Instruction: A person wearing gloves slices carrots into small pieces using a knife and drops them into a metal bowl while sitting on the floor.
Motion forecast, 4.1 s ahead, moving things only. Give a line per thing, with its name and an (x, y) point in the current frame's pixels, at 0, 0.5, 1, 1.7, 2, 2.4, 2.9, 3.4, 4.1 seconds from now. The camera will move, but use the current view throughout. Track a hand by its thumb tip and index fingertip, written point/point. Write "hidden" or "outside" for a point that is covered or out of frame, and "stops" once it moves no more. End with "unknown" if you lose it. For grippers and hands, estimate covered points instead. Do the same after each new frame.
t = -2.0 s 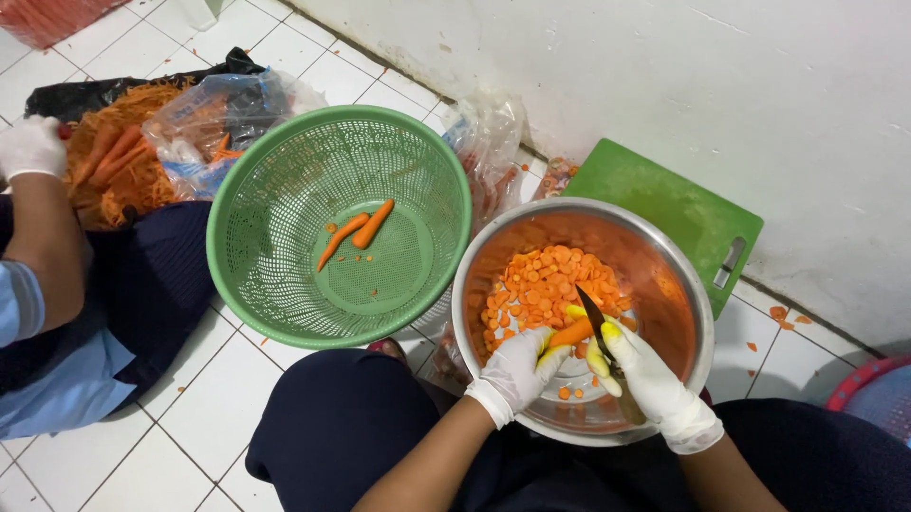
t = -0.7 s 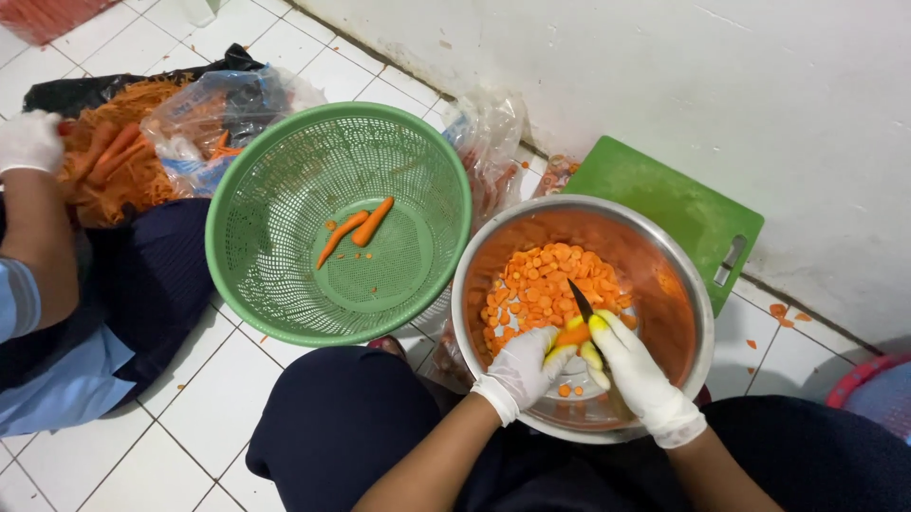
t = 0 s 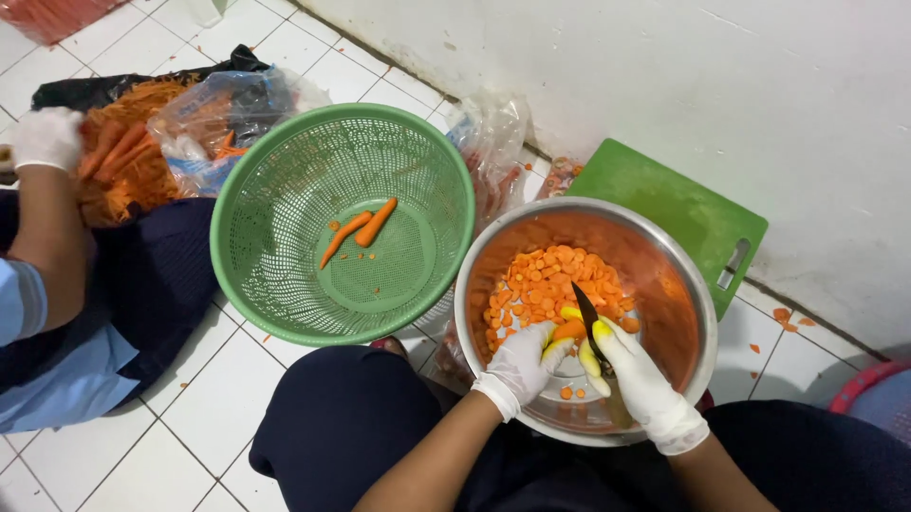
left hand: (566, 349)/(568, 334) (572, 352)/(564, 345) (566, 344)/(557, 343) (567, 347)/(567, 335) (570, 349)/(561, 341) (575, 358)/(566, 355) (563, 347)/(552, 336) (567, 355)/(559, 346) (564, 351)/(561, 345)
right hand: (599, 330)/(588, 357) (593, 329)/(576, 329) (608, 322)/(584, 357) (600, 328)/(584, 353) (592, 337)/(570, 332) (584, 335)/(568, 338) (597, 338)/(574, 318) (582, 338)/(566, 336) (584, 340)/(564, 331)

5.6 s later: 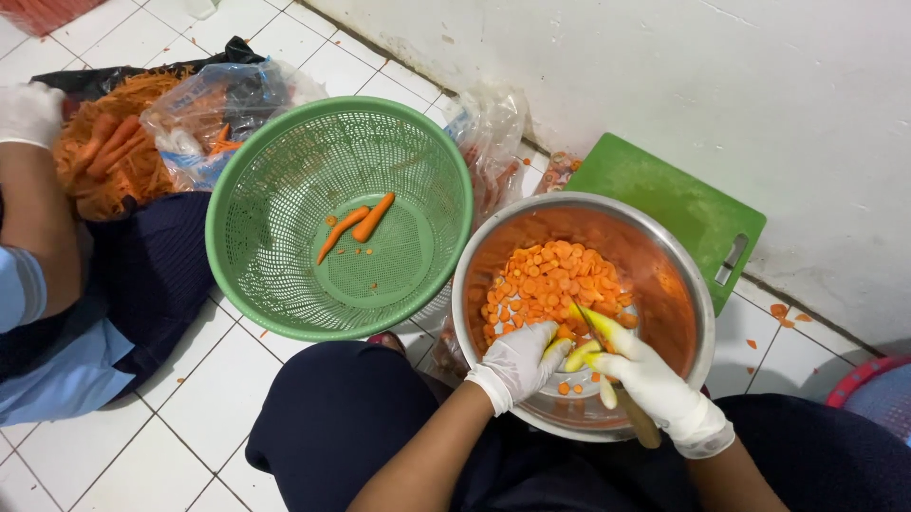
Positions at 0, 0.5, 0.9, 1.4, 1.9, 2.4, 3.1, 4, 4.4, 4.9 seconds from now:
kitchen knife with dark blade: (613, 370) (600, 374) (596, 372) (593, 357) (596, 365) stops
left hand: (563, 346)/(552, 343) (560, 346)/(555, 344) (560, 340)/(552, 326) (572, 344)/(564, 335) (561, 333)/(556, 321) (566, 339)/(563, 327) stops
right hand: (600, 362)/(582, 315) (588, 351)/(567, 325) (587, 346)/(568, 319) (585, 335)/(571, 328) (593, 343)/(572, 316) (589, 341)/(571, 319) (595, 339)/(568, 323) (590, 347)/(562, 310) (591, 344)/(566, 312) (585, 346)/(568, 322)

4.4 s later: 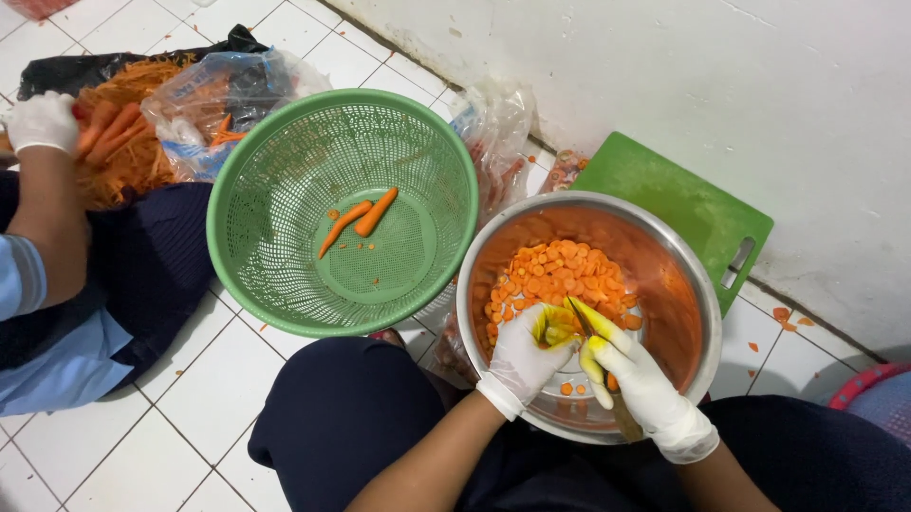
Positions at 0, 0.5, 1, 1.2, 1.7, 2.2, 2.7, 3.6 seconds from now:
kitchen knife with dark blade: (604, 366) (598, 365) (590, 362) (597, 362) (600, 362) (593, 356) (579, 353) (604, 329)
left hand: (571, 346)/(569, 325) (573, 343)/(570, 326) (569, 348)/(561, 337) (565, 350)/(569, 332) (578, 339)/(567, 333) (564, 336)/(556, 329) (543, 316)/(543, 335) (542, 330)/(531, 332)
right hand: (597, 343)/(572, 310) (591, 344)/(573, 320) (582, 344)/(572, 327) (592, 344)/(571, 319) (595, 340)/(577, 323) (586, 333)/(568, 324) (587, 324)/(589, 300) (579, 347)/(574, 318)

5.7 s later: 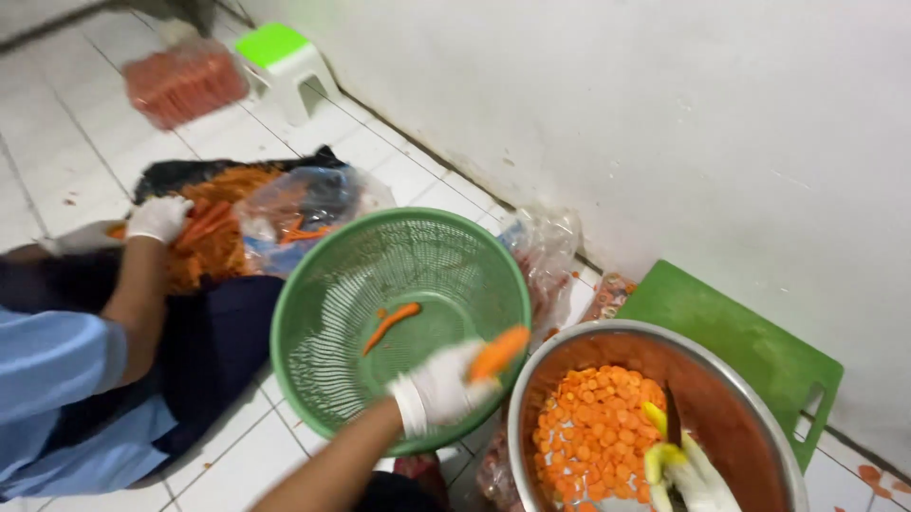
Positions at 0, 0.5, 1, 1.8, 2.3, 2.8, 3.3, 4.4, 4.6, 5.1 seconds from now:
kitchen knife with dark blade: (675, 455) (605, 438) (572, 370) (622, 310) (609, 293) (622, 303) (724, 443) (775, 473) (761, 470) (758, 464)
thick peeled carrot: (491, 358) (544, 420) (537, 400) (520, 357) (534, 320) (551, 311) (650, 406) (701, 434) stops
left hand: (487, 388)/(488, 367) (528, 455)/(531, 430) (529, 429)/(530, 402) (517, 342)/(530, 333) (535, 314)/(542, 309) (567, 323)/(545, 309) (646, 431)/(635, 394) (694, 460)/(688, 429) stops
right hand: (671, 458)/(650, 421) (603, 429)/(573, 387) (565, 361)/(544, 353) (603, 280)/(595, 254) (588, 280)/(596, 266) (622, 270)/(600, 247) (732, 412)/(704, 438) (776, 443)/(753, 457) (761, 436)/(731, 426) (758, 429)/(733, 434)

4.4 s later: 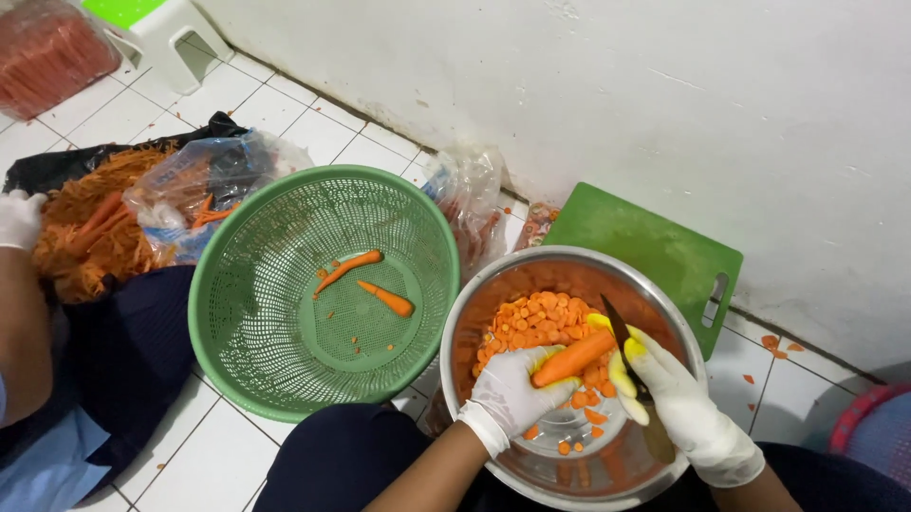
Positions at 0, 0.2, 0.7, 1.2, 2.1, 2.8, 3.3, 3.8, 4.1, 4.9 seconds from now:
kitchen knife with dark blade: (636, 377) (627, 374) (623, 370) (617, 375) (606, 365) (609, 375) (608, 376) (597, 367) (606, 375) (602, 374)
thick peeled carrot: (572, 358) (573, 368) (571, 364) (562, 358) (562, 358) (554, 352) (551, 350) (563, 363) (553, 351) (554, 355)
left hand: (567, 390)/(560, 357) (573, 398)/(562, 365) (569, 394)/(560, 364) (560, 387)/(554, 360) (560, 387)/(545, 354) (555, 379)/(540, 347) (553, 376)/(542, 346) (563, 387)/(549, 344) (554, 374)/(537, 340) (559, 379)/(550, 348)
right hand: (632, 347)/(616, 368) (621, 342)/(597, 340) (618, 337)/(598, 349) (609, 347)/(592, 337) (601, 333)/(584, 342) (602, 345)/(593, 370) (602, 345)/(593, 374) (591, 337)/(573, 340) (606, 338)/(582, 356) (592, 349)/(572, 339)

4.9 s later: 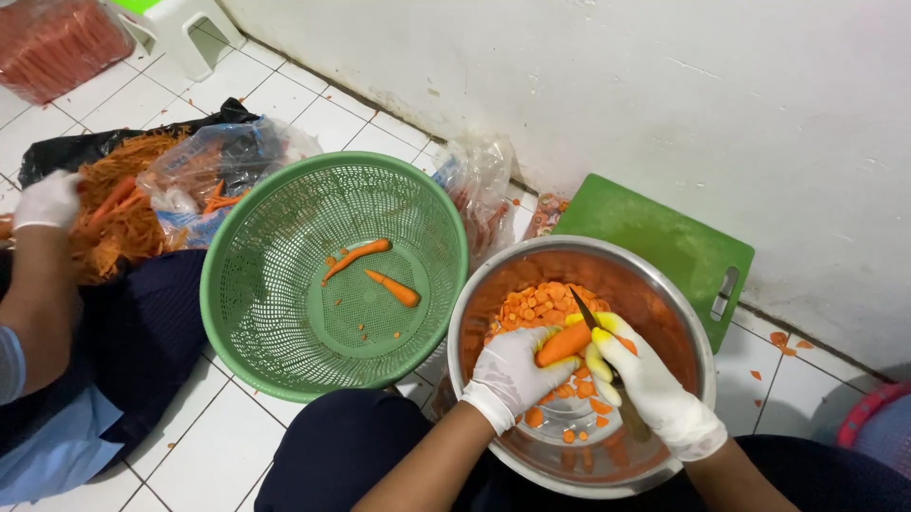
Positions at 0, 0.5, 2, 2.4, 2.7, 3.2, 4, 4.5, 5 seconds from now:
kitchen knife with dark blade: (611, 364) (613, 369) (597, 364) (606, 368) (594, 364) (592, 365) (570, 351) (583, 360) (579, 355)
thick peeled carrot: (562, 344) (558, 341) (558, 348) (554, 340) (561, 352) (554, 344) (516, 316) (507, 314) (508, 313)
left hand: (568, 368)/(558, 337) (562, 362)/(551, 339) (569, 369)/(549, 348) (562, 360)/(546, 341) (571, 373)/(554, 358) (566, 363)/(546, 349) (545, 329)/(529, 316) (533, 325)/(519, 313) (531, 331)/(518, 303)
right hand: (602, 338)/(581, 328) (605, 341)/(578, 337) (589, 340)/(573, 327) (596, 339)/(601, 382) (586, 335)/(570, 346) (584, 344)/(582, 365) (559, 355)/(567, 317) (590, 344)/(600, 295) (594, 357)/(608, 296)

